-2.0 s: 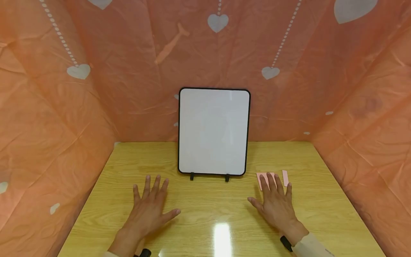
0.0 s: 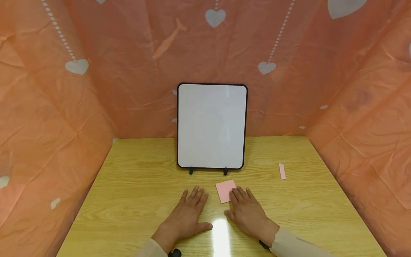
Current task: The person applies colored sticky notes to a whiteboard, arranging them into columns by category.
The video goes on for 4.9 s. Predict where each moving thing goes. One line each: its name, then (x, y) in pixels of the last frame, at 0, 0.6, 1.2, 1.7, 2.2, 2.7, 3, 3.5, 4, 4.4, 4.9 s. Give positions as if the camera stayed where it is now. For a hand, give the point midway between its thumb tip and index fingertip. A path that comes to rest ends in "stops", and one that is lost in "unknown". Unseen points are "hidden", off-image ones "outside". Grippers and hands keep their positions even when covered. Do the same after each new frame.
pink square sticky note pad: (226, 191) (203, 194) (201, 191) (203, 191) (203, 192) (201, 197) stops
left hand: (208, 209) (196, 206) (194, 203) (195, 203) stops
right hand: (226, 202) (203, 206) (203, 204) (205, 198) (204, 200) (204, 198) (204, 197) (205, 196) (205, 195) stops

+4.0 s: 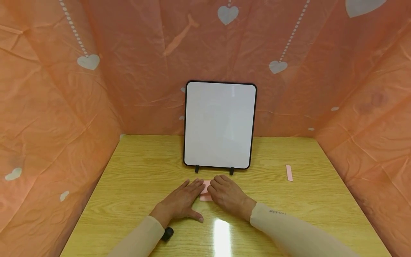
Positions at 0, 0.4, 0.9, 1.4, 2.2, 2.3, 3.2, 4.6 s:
pink square sticky note: (207, 186) (207, 187) (207, 186) (206, 187) (207, 185) (206, 185) (207, 181) (209, 131)
right hand: (211, 193) (210, 191) (211, 191) (211, 191) (210, 187) (210, 186) (214, 177) (213, 133)

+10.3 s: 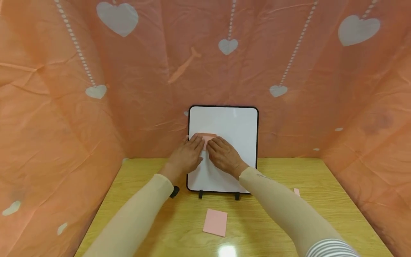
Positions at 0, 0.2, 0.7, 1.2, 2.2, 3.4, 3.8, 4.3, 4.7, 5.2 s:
right hand: (206, 148) (206, 148) (205, 144) (207, 142) (213, 142) (213, 142) (213, 142) (206, 141) (210, 143) (213, 146)

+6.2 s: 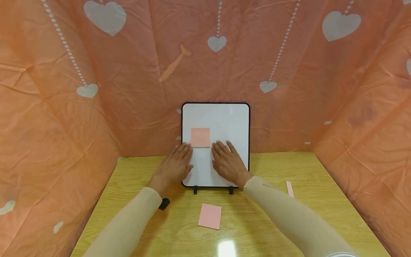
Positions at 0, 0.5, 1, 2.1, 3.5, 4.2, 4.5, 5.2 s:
left hand: (190, 158) (194, 175) (199, 207) (205, 226) stops
right hand: (210, 154) (216, 172) (215, 200) (216, 228) (214, 227) (214, 226) (214, 225) (215, 222)

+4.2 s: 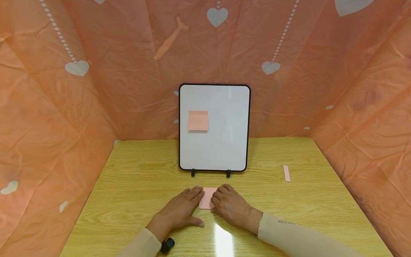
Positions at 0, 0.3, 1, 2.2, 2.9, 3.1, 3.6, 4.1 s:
right hand: (211, 207) (211, 206) (211, 203) (212, 200) (211, 195) (211, 194) (211, 190) (213, 186)

